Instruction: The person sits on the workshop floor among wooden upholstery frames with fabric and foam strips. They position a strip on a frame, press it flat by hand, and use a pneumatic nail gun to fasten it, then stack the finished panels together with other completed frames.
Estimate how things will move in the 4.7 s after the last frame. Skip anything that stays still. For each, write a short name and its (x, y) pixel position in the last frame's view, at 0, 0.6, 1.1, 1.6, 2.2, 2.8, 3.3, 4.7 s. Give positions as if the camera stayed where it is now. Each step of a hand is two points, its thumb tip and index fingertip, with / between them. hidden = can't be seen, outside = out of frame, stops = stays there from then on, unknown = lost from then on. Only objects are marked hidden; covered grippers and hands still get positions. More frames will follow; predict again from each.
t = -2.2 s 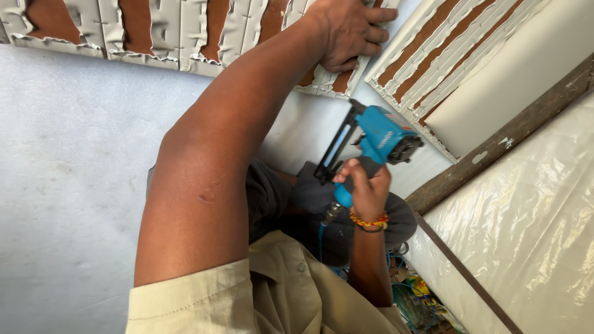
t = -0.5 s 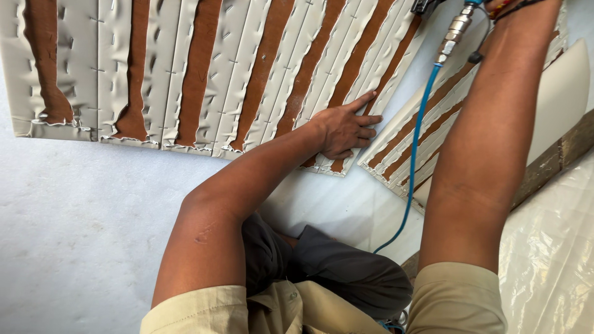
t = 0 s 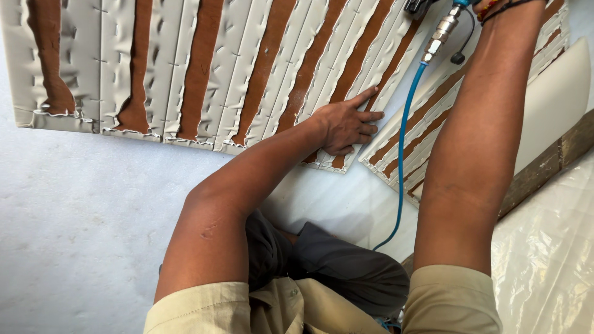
blue pneumatic staple gun: hidden (480, 15) (435, 27) (431, 48) (421, 56) (420, 60) (422, 109) (377, 154)
left hand: (351, 153)/(366, 141) (353, 151)/(367, 140) (353, 152)/(367, 142) (353, 151)/(367, 140) (353, 152)/(369, 141) (352, 149)/(367, 139) (357, 149)/(373, 113) (325, 139)/(347, 89)

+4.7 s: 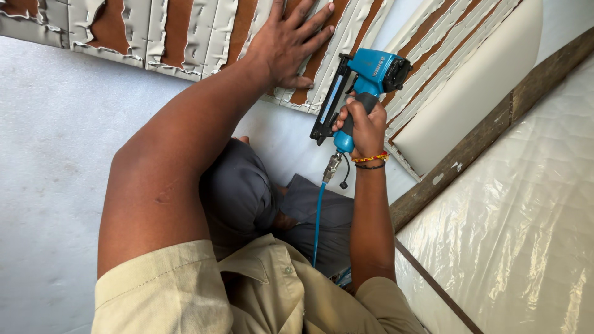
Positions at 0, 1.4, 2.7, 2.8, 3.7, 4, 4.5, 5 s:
blue pneumatic staple gun: (364, 88) (374, 227) (380, 236) (380, 226) (322, 169) (338, 170) stops
small white cardboard staple box: hidden (340, 235) (340, 235) (340, 235) (338, 224) (341, 235) (351, 243) (350, 241)
left hand: (309, 82)/(332, 25) (309, 254)/(304, 254) (332, 287)/(334, 259) (344, 283)/(344, 254) (285, 233)/(276, 215) (286, 245)/(287, 225) (294, 240)/(292, 209) (291, 237)/(291, 206)
right hand: (350, 98)/(349, 96) (377, 262)/(370, 250) (391, 233)/(383, 231) (395, 212)/(379, 197) (318, 224)/(337, 214) (325, 233)/(333, 230) (341, 238)/(352, 245) (326, 237)/(333, 231)

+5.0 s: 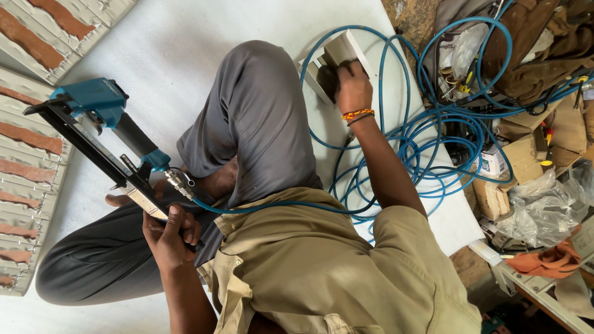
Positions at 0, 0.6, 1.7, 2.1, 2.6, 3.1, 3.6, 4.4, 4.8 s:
blue pneumatic staple gun: (107, 130) (106, 132) (107, 131) (107, 133) (106, 135) (108, 133) (107, 132) (138, 137) (133, 128)
strips of metal staples: hidden hidden hidden hidden hidden (353, 81) (335, 77) (280, 65) (207, 102)
left hand: (176, 205)/(161, 183) (176, 205)/(161, 184) (177, 203)/(162, 184) (177, 203)/(163, 182) (177, 203)/(163, 183) (177, 203)/(162, 182) (182, 201)/(164, 180) (210, 196)/(189, 178) (213, 211)/(186, 184)
right hand: (344, 82)/(339, 70) (347, 72)/(349, 64) (332, 75)/(328, 71) (328, 77)/(325, 72) (334, 70)/(336, 60) (341, 81)/(340, 75) (346, 77)/(341, 75) (266, 69)/(267, 54) (196, 112)/(185, 95)

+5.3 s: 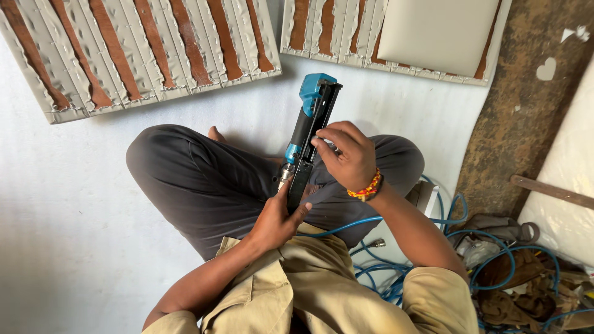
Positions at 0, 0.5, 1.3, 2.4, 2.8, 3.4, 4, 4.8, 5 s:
blue pneumatic staple gun: (311, 125) (291, 131) (305, 124) (318, 119) (330, 109) (325, 115) (317, 122) (278, 3) outside
strips of metal staples: (327, 146) (359, 126) (321, 121) hidden hidden hidden hidden hidden hidden
left hand: (309, 205)/(306, 181) (305, 177)/(300, 170) (314, 196)/(299, 163) (266, 155)/(271, 140) (243, 124)/(266, 115) (280, 133)/(301, 133) (277, 135)/(295, 139) (256, 96)/(275, 52) (257, 95)/(277, 64)
right hand: (314, 139)/(319, 130) (362, 103)/(353, 101) (317, 119)/(319, 101) (337, 102)/(317, 109) (332, 117)/(335, 107) (328, 121)/(331, 117) (312, 142)/(320, 128) (273, 15)/(279, 14) outside

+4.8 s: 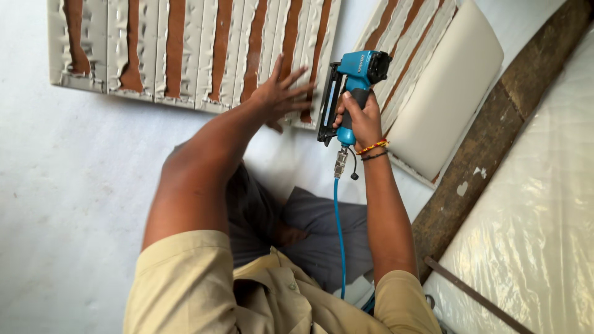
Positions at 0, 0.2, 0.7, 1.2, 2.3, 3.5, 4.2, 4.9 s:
blue pneumatic staple gun: (353, 88) (340, 63) (327, 50) (329, 52) (338, 103) (325, 123) (401, 186) (382, 192)
left hand: (280, 136)/(313, 108) (278, 134)/(307, 117) (283, 131)/(305, 120) (284, 131)/(307, 119) (284, 123)/(300, 112) (268, 123)/(286, 95) (281, 120)/(281, 104) (301, 175)/(294, 166)
right hand: (345, 94)/(348, 94) (332, 70)/(336, 74) (321, 54)/(322, 64) (324, 57)/(325, 65) (330, 108)/(330, 115) (319, 129)/(320, 131) (394, 200)/(410, 186) (369, 203)/(383, 190)

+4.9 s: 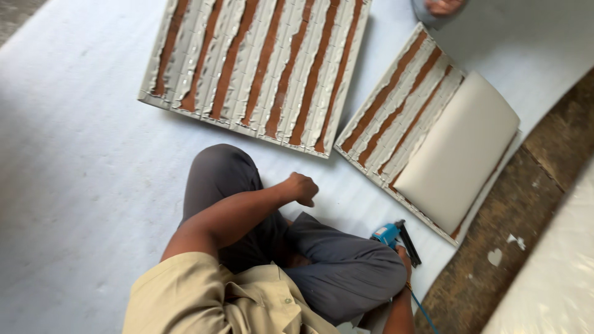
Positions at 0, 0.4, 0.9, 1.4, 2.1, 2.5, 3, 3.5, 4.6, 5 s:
cream padded panel with wooden back: (458, 151) (458, 151) (458, 151) (458, 151) (458, 151) (458, 151) (458, 151) (458, 151) (394, 119) (393, 125)
left hand: (310, 206)/(306, 198) (311, 204)/(305, 197) (303, 200)/(299, 189) (305, 219)/(307, 201) (294, 200)/(295, 183) (293, 199)/(289, 181) (299, 203)/(295, 186) (289, 250)/(284, 227) (296, 216)/(291, 208) (309, 192)/(308, 178)
right hand: (379, 248)/(395, 237) (400, 251)/(411, 248) (348, 213)/(351, 208) (326, 215)/(333, 211) (322, 212)/(329, 209) (322, 212)/(328, 208) (322, 213)/(330, 209) (324, 214)/(330, 211) (380, 174)/(369, 172) (370, 169)/(362, 170)

